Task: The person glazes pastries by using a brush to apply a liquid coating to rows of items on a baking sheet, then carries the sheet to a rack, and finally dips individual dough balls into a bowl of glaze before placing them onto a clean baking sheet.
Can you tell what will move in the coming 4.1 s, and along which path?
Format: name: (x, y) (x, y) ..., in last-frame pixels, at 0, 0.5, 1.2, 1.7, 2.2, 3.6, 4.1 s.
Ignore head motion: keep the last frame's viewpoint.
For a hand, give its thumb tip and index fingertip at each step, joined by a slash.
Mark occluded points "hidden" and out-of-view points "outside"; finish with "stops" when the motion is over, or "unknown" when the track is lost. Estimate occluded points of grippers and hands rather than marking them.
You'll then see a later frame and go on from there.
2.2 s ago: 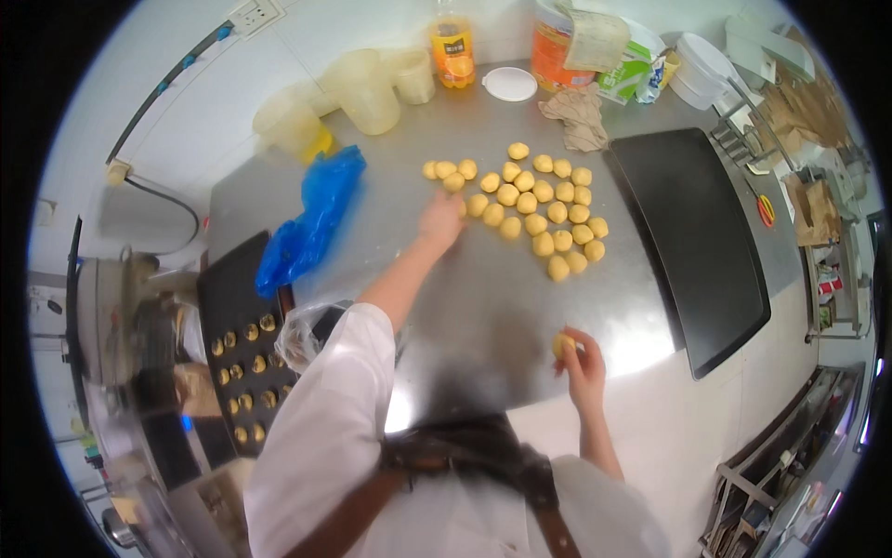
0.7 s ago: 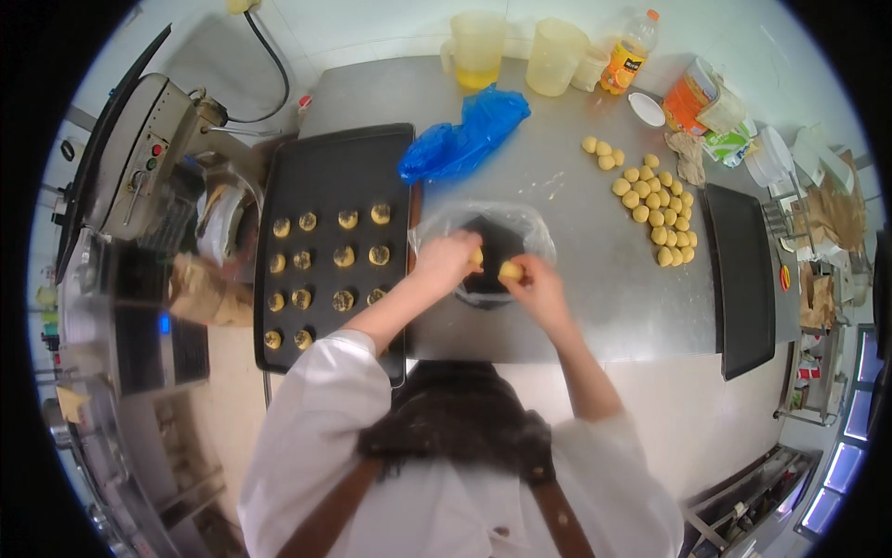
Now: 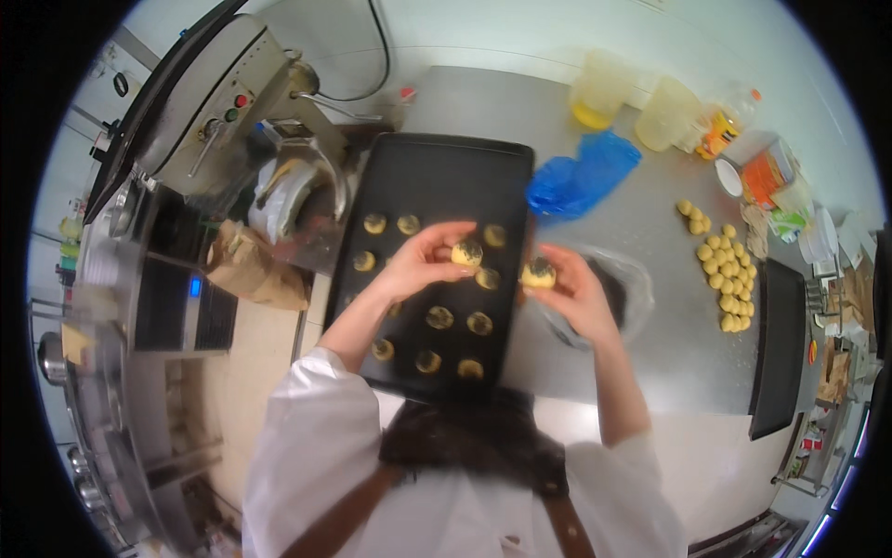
yellow dough ball: (467, 254) (389, 189) stops
yellow dough ball: (538, 275) (420, 192) stops
yellow dough ball: (728, 324) (728, 324) (728, 324) (728, 324) (722, 326) (693, 359) (630, 339)
yellow dough ball: (737, 324) (737, 324) (737, 324) (737, 324) (737, 324) (622, 321) (578, 304)
left hand: (466, 271)/(474, 229) (401, 202)/(391, 185) (399, 206)/(391, 168) (526, 249)/(526, 225) (654, 306)/(656, 296) (619, 304)/(625, 300) (575, 299)/(575, 294)
right hand: (535, 294)/(540, 250) (415, 202)/(431, 185) (416, 199)/(429, 173) (691, 323)/(696, 323) (712, 318)/(728, 322) (702, 353)/(687, 338) (632, 345)/(630, 328)

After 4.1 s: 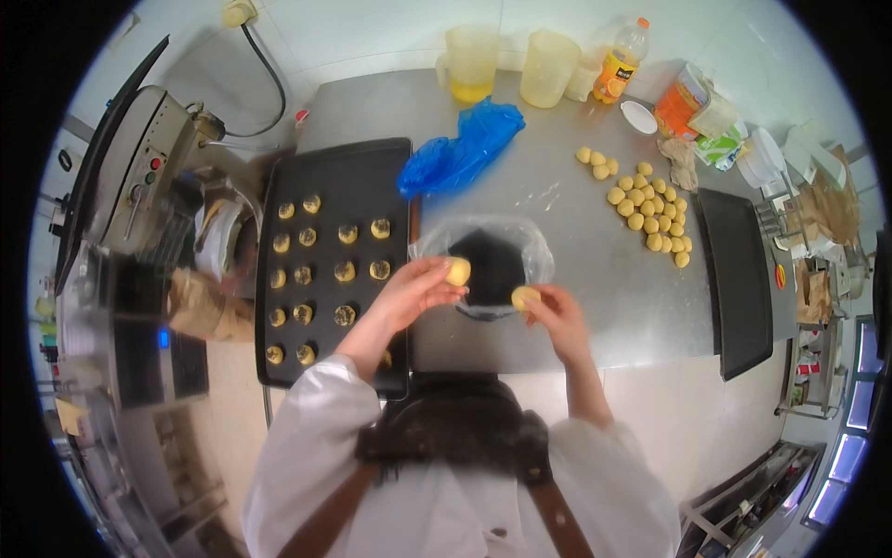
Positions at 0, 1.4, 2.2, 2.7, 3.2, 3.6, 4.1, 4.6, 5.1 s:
yellow dough ball: (525, 297) (385, 191) (390, 196) (381, 191) stops
yellow dough ball: (456, 272) (354, 197) (358, 201) (349, 198) stops
yellow dough ball: (654, 241) (654, 241) (654, 241) (654, 241) (654, 241) (657, 255) (691, 365) (650, 301) (510, 281)
yellow dough ball: (666, 244) (666, 244) (666, 244) (666, 244) (666, 244) (666, 244) (652, 235) (574, 256) (469, 254)
left hand: (447, 268)/(455, 263) (362, 209)/(351, 187) (363, 213)/(366, 181) (363, 201)/(357, 158) (476, 252)/(477, 232) (607, 259)/(604, 249) (647, 256)/(649, 238) (566, 250)/(567, 243) (473, 267)/(463, 244)
right hand: (530, 303)/(529, 286) (376, 200)/(390, 180) (387, 209)/(393, 181) (486, 237)/(494, 220) (643, 268)/(655, 262) (641, 260)/(658, 246) (679, 366)/(685, 359) (654, 306)/(643, 287) (504, 291)/(517, 280)

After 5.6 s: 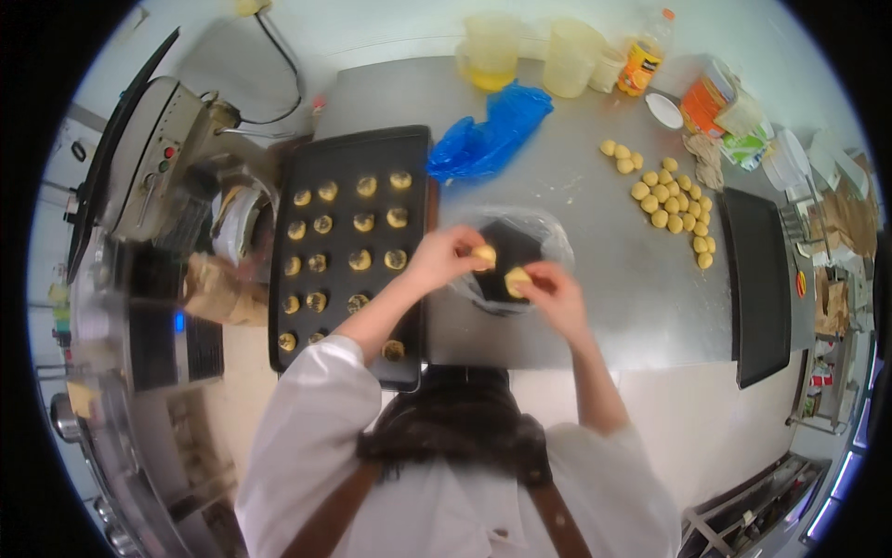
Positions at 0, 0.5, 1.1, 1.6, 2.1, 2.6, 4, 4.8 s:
yellow dough ball: (519, 282) (356, 218) (340, 162) stops
yellow dough ball: (482, 257) (314, 219) (322, 169) (311, 163) stops
yellow dough ball: (704, 259) (704, 259) (704, 259) (704, 259) (704, 259) (704, 264) (598, 299) (523, 290)
yellow dough ball: (700, 244) (700, 244) (700, 244) (700, 244) (700, 244) (700, 244) (502, 263) (496, 277)
left hand: (483, 264)/(481, 248) (322, 233)/(322, 209) (328, 180)/(323, 159) (320, 169)/(307, 140) (376, 206)/(377, 190) (565, 223)/(563, 218) (497, 253)/(507, 244) (493, 275)/(497, 266)
right hand: (520, 289)/(524, 271) (360, 233)/(366, 208) (342, 170)/(348, 149) (338, 168)/(354, 136) (635, 263)/(642, 264) (691, 261)/(712, 263) (600, 312)/(592, 281) (523, 294)/(524, 280)

